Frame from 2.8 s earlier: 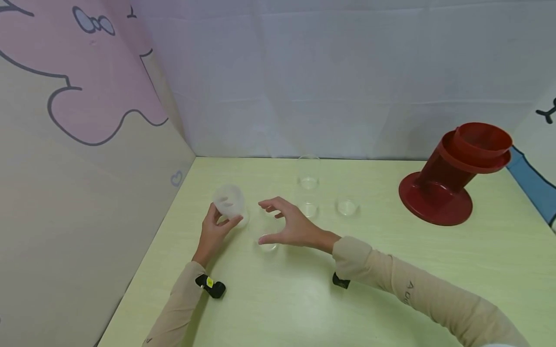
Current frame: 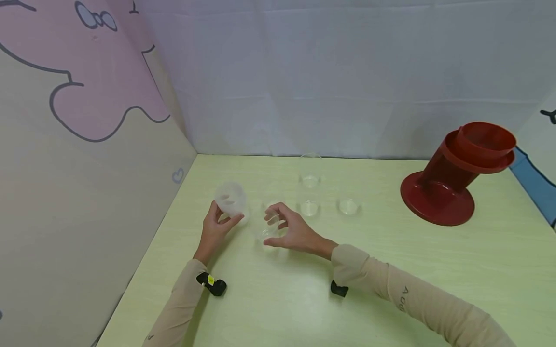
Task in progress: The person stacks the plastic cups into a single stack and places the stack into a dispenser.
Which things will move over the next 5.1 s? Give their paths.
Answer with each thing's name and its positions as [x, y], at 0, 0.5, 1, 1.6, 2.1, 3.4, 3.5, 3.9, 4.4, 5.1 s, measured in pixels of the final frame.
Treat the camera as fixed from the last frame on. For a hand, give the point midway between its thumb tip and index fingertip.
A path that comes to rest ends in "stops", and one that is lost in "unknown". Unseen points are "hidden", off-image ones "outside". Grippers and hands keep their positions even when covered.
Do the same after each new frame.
clear plastic cup: [268, 229] [269, 227] [268, 225] [267, 223] [267, 220] [264, 209] [264, 208] [261, 205] [260, 202] [256, 194]
right hand: [264, 229] [264, 226] [264, 224] [263, 222] [263, 219] [260, 206] [259, 205] [258, 200] [257, 198] [253, 191]

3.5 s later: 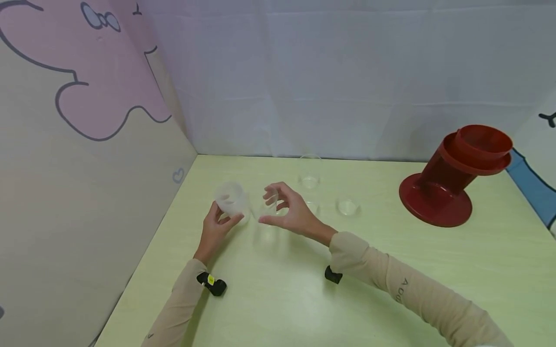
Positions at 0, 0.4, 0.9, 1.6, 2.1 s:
clear plastic cup: [264, 207] [262, 204] [261, 201] [257, 194] [254, 190]
right hand: [260, 204] [259, 200] [257, 197] [254, 190] [250, 186]

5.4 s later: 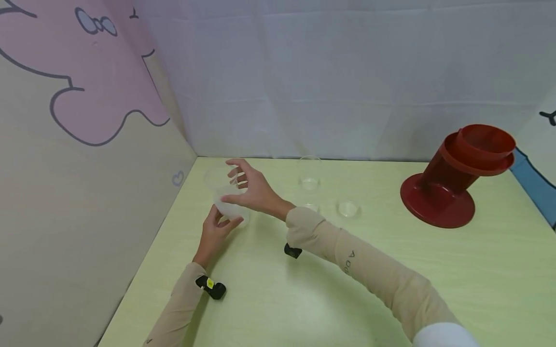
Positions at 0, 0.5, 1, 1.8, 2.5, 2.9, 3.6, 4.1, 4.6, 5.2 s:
clear plastic cup: [223, 184] [225, 188] [227, 191] [228, 199] stops
right hand: [222, 181] [223, 184] [225, 187] [226, 191] [229, 193] [230, 195] [231, 196] [235, 194] [240, 190] [250, 190]

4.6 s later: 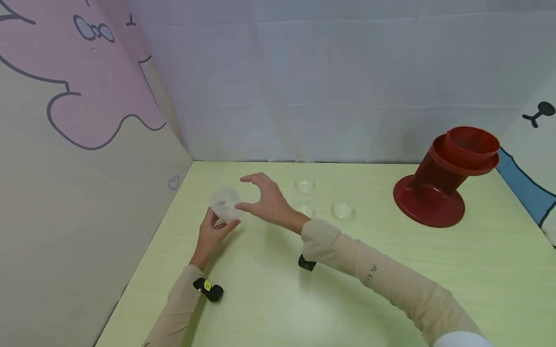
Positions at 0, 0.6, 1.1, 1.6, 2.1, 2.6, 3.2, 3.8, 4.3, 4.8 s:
right hand: [236, 193] [246, 192] [251, 194] [254, 194] [258, 195] [263, 195] stops

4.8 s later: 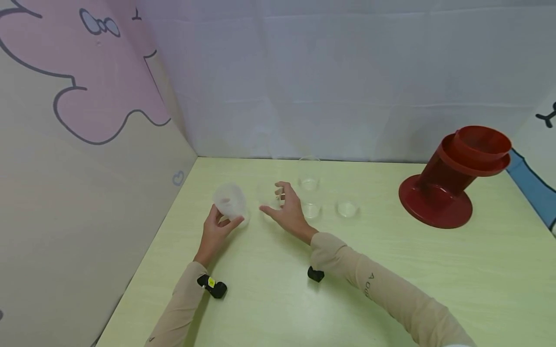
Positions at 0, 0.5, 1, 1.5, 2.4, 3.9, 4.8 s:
clear plastic cup: [270, 198] [269, 195] [267, 191] [266, 189] [262, 184] [250, 175] [240, 173]
right hand: [266, 195] [265, 192] [263, 188] [262, 186] [258, 182] [246, 172] [237, 171]

